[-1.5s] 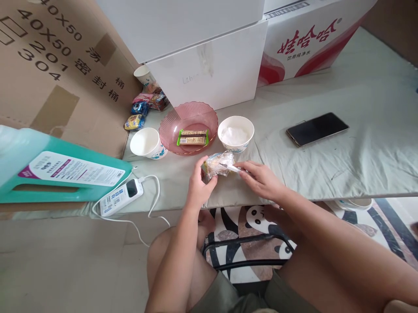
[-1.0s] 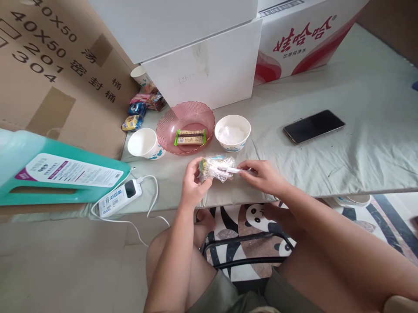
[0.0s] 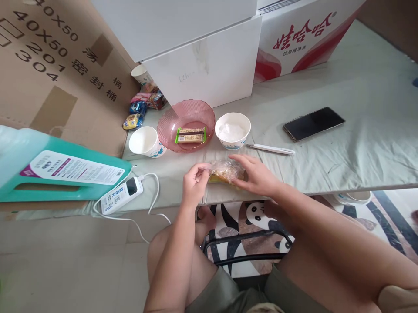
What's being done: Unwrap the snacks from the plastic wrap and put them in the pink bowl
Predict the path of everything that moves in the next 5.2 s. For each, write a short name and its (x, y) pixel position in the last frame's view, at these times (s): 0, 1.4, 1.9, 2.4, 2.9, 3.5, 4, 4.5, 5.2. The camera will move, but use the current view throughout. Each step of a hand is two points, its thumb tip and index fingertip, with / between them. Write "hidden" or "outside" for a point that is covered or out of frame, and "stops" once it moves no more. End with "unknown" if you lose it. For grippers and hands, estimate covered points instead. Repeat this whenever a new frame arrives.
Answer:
yellow snack packet: (225, 173) (235, 163) (238, 166) (231, 165) (232, 171) (238, 129) (191, 139) stops
light blue snack packet: hidden (221, 165) (221, 164) (219, 159) (226, 162) (205, 146) (184, 130) stops
clear plastic wrap: (223, 170) (217, 168) (223, 163) (224, 165) (230, 177) (221, 186) (201, 183) (214, 170) (218, 178)
left hand: (208, 169)/(208, 169) (197, 168)/(192, 165) (199, 171)/(200, 172) (211, 171)/(208, 180) (214, 178)/(210, 182) (194, 177)/(192, 179) (177, 192)/(177, 192) (194, 180)/(189, 183) (203, 180)/(195, 178)
right hand: (233, 178)/(227, 158) (252, 158)/(248, 156) (265, 146)/(261, 154) (240, 168)/(236, 162) (235, 182)/(231, 161) (218, 147)/(226, 128) (221, 178)/(223, 151) (244, 165)/(241, 163) (224, 189)/(233, 152)

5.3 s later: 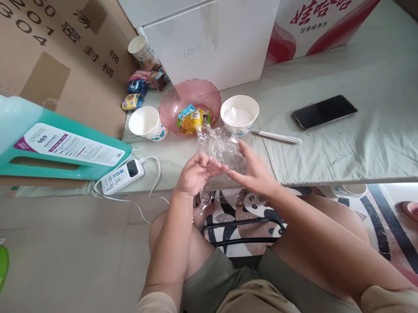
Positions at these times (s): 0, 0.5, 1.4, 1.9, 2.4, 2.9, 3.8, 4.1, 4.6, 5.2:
clear plastic wrap: (219, 159) (217, 157) (229, 161) (235, 159) (230, 164) (232, 169) (234, 188) (234, 165) (226, 165) (231, 172)
left hand: (208, 165)/(198, 165) (199, 156)/(192, 159) (201, 153)/(199, 148) (192, 150)/(192, 147) (185, 155)/(180, 159) (196, 158)/(187, 158) (211, 168)/(206, 152) (208, 159)/(222, 151) (220, 163)/(220, 159) (208, 161)/(209, 166)
right hand: (227, 171)/(233, 141) (226, 177)/(230, 144) (251, 156)/(252, 144) (273, 136)/(268, 136) (278, 147)/(277, 151) (266, 145)/(269, 150) (236, 183)/(239, 180) (237, 157)/(250, 159) (242, 166)/(238, 162) (254, 151)/(252, 148)

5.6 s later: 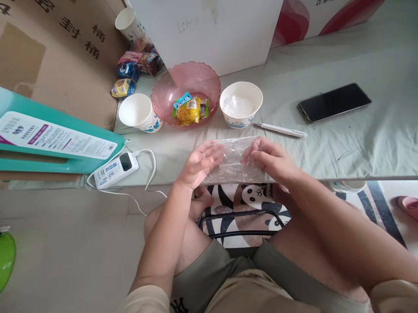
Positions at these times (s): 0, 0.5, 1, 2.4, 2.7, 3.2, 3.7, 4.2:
clear plastic wrap: (234, 160) (232, 164) (231, 158) (233, 101) (238, 109) hidden hidden hidden
left hand: (218, 159)/(215, 144) (210, 155)/(210, 153) (210, 156)/(207, 148) (209, 146)/(206, 148) (197, 142)/(197, 146) (189, 146)/(189, 151) (169, 139)/(177, 145) (161, 132)/(170, 139)
right hand: (247, 153)/(254, 153) (248, 154)/(250, 151) (245, 157)/(249, 149) (231, 107)/(233, 103) (220, 101)/(226, 96) (190, 115)/(182, 99) (123, 91)/(115, 82) unknown

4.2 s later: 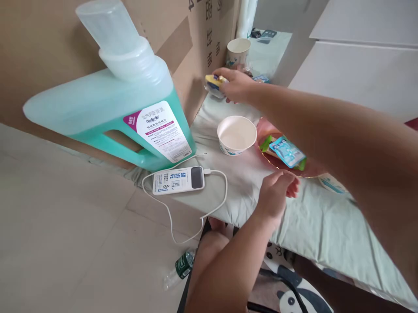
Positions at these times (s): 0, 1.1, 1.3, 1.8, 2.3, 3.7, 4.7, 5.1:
white utility knife: hidden (375, 222) (367, 226) (355, 225) (393, 232) outside stops
yellow and blue cookie packets: hidden (312, 195) (316, 195) (320, 201) (305, 192) (325, 211) (325, 213) (316, 201)
clear plastic wrap: hidden (315, 193) (318, 195) (323, 201) (304, 191) (324, 210) (314, 204) (317, 198)
left hand: (295, 176)/(298, 186) (341, 216)/(331, 191) (344, 221)/(328, 191) (356, 217)/(328, 197) (335, 197)/(311, 184) (358, 227)/(339, 220) (324, 196)/(309, 193) (294, 186)/(282, 182)

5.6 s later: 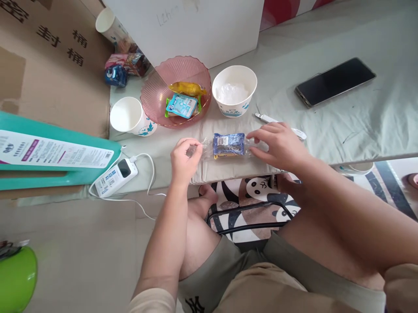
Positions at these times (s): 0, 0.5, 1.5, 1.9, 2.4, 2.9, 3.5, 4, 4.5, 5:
yellow and blue cookie packets: (229, 144) (228, 142) (226, 149) (232, 157) (239, 137) (206, 72) (179, 112) stops
clear plastic wrap: (225, 146) (218, 150) (223, 174) (218, 165) (208, 163) (214, 168) (211, 180) (229, 157) (236, 158) (232, 156)
left hand: (202, 147)/(200, 145) (191, 151)/(191, 154) (220, 168)/(215, 150) (204, 142)/(201, 147) (195, 140)/(192, 145) (191, 145)/(189, 149) (192, 151)/(199, 152) (188, 135)/(191, 139) (191, 139)/(194, 142) (187, 136)/(189, 139)
right hand: (251, 145)/(248, 140) (261, 151)/(252, 154) (242, 156)/(233, 146) (234, 164)/(220, 147) (234, 141)/(219, 142) (187, 101)/(183, 67) (235, 145)/(238, 148) (263, 117)/(266, 115) (274, 110)/(275, 120) (271, 114)/(271, 122)

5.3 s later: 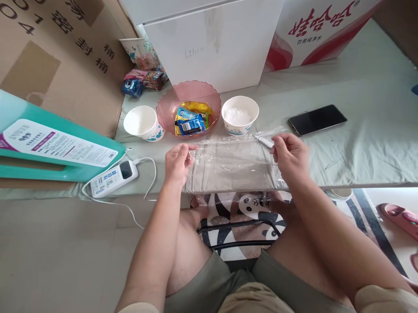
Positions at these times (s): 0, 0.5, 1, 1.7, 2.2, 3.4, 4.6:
clear plastic wrap: (232, 167) (232, 163) (234, 166) (235, 167) (235, 169) (228, 155) (226, 162)
left hand: (193, 145)/(195, 150) (205, 155)/(200, 151) (199, 156)/(191, 151) (191, 155)/(191, 154) (203, 169)/(199, 148) (229, 162)/(229, 158) (221, 163)/(217, 159)
right hand: (273, 136)/(271, 143) (260, 154)/(266, 153) (267, 154)/(275, 145) (282, 145)/(283, 148) (275, 152)/(273, 137) (238, 163)/(238, 157) (234, 162)/(238, 159)

